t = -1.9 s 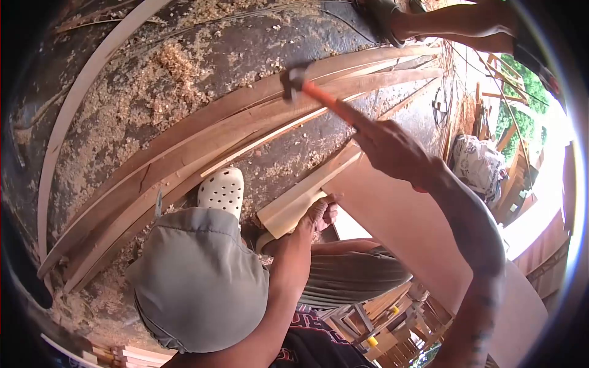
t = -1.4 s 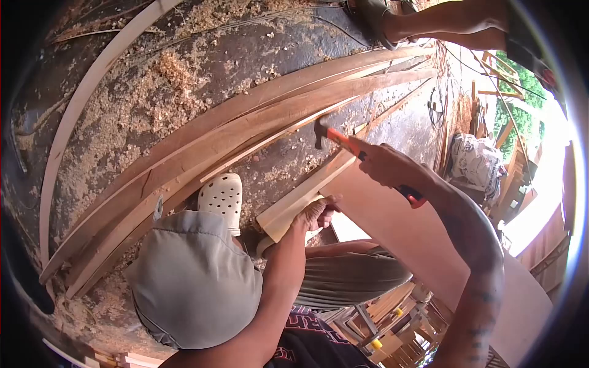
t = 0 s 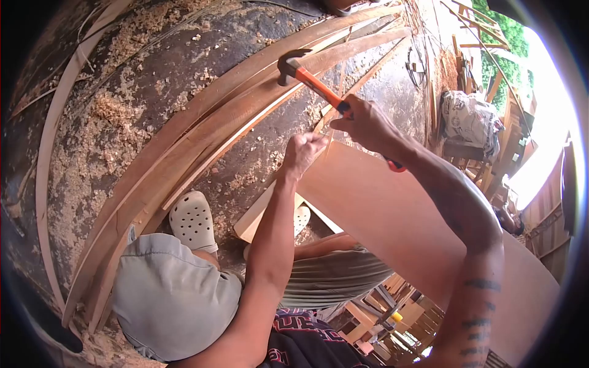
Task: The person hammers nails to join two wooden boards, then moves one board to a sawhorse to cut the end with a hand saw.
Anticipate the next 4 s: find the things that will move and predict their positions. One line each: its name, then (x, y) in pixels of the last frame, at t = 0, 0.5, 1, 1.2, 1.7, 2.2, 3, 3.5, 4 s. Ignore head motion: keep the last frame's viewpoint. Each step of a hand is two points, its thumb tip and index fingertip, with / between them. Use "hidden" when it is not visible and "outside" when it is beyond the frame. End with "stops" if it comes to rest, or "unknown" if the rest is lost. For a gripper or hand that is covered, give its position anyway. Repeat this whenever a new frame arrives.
claw hammer with orange handle: (335, 101) (362, 120) (358, 106) (354, 122) (348, 134) (338, 119) (378, 48) (403, 39) (339, 94)
left hand: (321, 141)/(321, 147) (314, 147)/(311, 152) (343, 124)/(347, 125) (300, 139)/(305, 138) (308, 147)/(309, 148) (308, 149)/(307, 150) (289, 154)/(291, 149) (280, 162)/(281, 159) (275, 161)/(277, 159)
right hand: (335, 126)/(347, 116) (368, 137)/(379, 130) (368, 130)/(379, 120) (360, 142)/(373, 135) (355, 147)/(362, 144) (348, 132)/(337, 107) (371, 72)/(380, 39) (391, 32)/(390, 17) (350, 121)/(342, 93)

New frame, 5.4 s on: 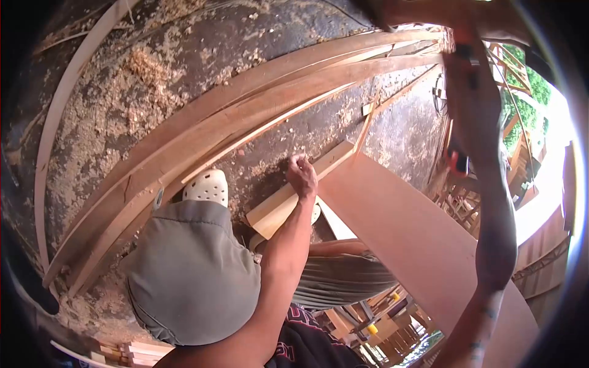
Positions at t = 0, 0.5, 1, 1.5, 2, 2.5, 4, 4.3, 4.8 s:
claw hammer with orange handle: (463, 64) (361, 107) (354, 150) (367, 155) (363, 171) (367, 151) (357, 158) (362, 158) (352, 138)
left hand: (301, 158)/(301, 157) (302, 156)/(303, 157) (300, 157)/(302, 157) (299, 155)/(302, 155) (296, 161)/(300, 160) (299, 160)/(301, 161) (297, 162)/(300, 161) (299, 160)/(301, 161) (305, 189)/(306, 185)
right hand: (442, 73)/(447, 37) (373, 132)/(362, 104) (373, 153)/(366, 149) (375, 166)/(357, 141) (369, 180)/(345, 146) (371, 170)/(356, 136) (364, 173)/(346, 139) (371, 180)/(353, 145) (365, 162)/(357, 125)

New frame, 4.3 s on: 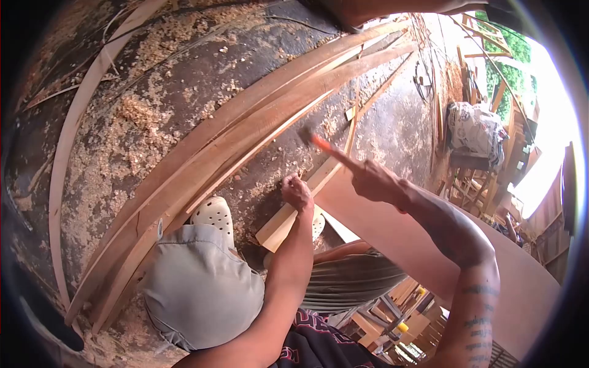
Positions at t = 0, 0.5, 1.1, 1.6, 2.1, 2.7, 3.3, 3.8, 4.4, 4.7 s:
claw hammer with orange handle: (348, 162) (335, 145) outside (413, 364) outside outside outside outside outside outside
left hand: (293, 175)/(296, 176) (301, 201)/(302, 197) unknown
right hand: (360, 180)/(337, 151) (352, 164)/(338, 131) outside/(379, 364) outside/(407, 363) outside outside outside outside outside outside

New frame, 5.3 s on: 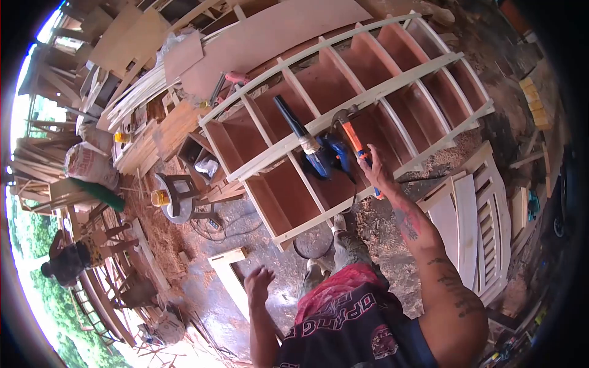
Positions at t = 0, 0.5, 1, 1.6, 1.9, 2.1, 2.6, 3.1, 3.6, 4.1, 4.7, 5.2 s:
stack of long pale wooden boards: (467, 230) (467, 230) (467, 230) (467, 230) (467, 230) (467, 230) (467, 230) (451, 267) (444, 273) (446, 267) (452, 272) (458, 272)
left hand: (264, 269)/(265, 265) (275, 150)/(275, 146) (284, 142)/(284, 141) (363, 216)/(361, 208) (413, 265)/(411, 256) (450, 286)/(446, 285) (471, 286)/(469, 289) (466, 282)/(464, 282) (456, 288)/(451, 290) (459, 286)/(452, 286) (464, 284)/(458, 285) (466, 289)/(461, 290)
right hand: (364, 160)/(372, 144) (421, 279)/(431, 276) (354, 333)/(355, 335) (356, 334)/(356, 333) (370, 345)/(370, 344) (393, 349)/(394, 348) (455, 345)/(453, 345) (475, 300)/(476, 297) (466, 292)/(469, 286) (472, 292)/(471, 292) (475, 296)/(473, 298) (479, 306)/(480, 308)

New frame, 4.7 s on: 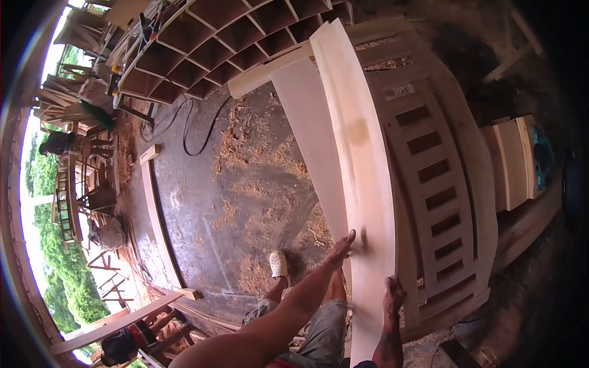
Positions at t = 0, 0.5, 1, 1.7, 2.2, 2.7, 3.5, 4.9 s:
stack of long pale wooden boards: (372, 230) (378, 230) (359, 249) (161, 247) (117, 238) (101, 243) (87, 252) (70, 291)
left hand: (352, 229)/(353, 238) (353, 241)/(356, 251) (315, 344)/(322, 337) (144, 311)/(151, 303) (103, 262)/(111, 260) (94, 258)/(98, 255) (83, 257)/(84, 254) (78, 298)/(80, 296)
right hand: (388, 279)/(390, 286) (390, 308)/(394, 314) outside (157, 324)/(181, 322) (96, 251)/(105, 244) (82, 241)/(85, 232) (74, 244)/(74, 240) (77, 289)/(77, 287)

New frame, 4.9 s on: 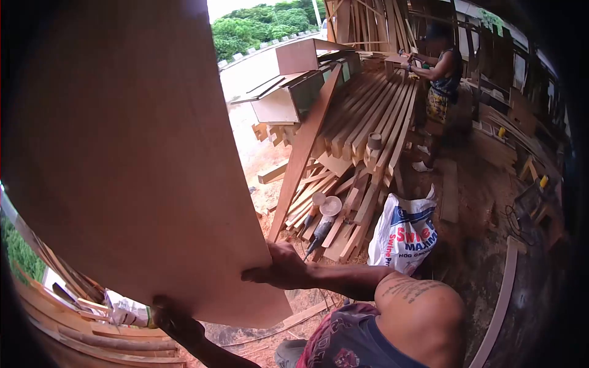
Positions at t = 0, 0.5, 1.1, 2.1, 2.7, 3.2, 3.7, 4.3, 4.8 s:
stack of long pale wooden boards: (138, 184) (174, 185) (163, 214) (171, 209) (166, 220) (157, 228) (150, 238) (146, 267) (142, 270)
left hand: (158, 300)/(166, 284) (136, 232)/(142, 239) (146, 230)/(145, 242) (156, 250)/(159, 245) (147, 276)/(145, 259) (146, 275)/(145, 259) (131, 263)/(129, 261) (123, 269)/(126, 280) (116, 253)/(119, 264)
right hand: (243, 273)/(252, 252) (176, 227)/(180, 224) (167, 233)/(170, 238) (188, 257)/(190, 266) (230, 329)/(229, 335) (222, 296)/(225, 302) (174, 235)/(180, 243) (170, 230)/(174, 235) (168, 222)/(173, 226)

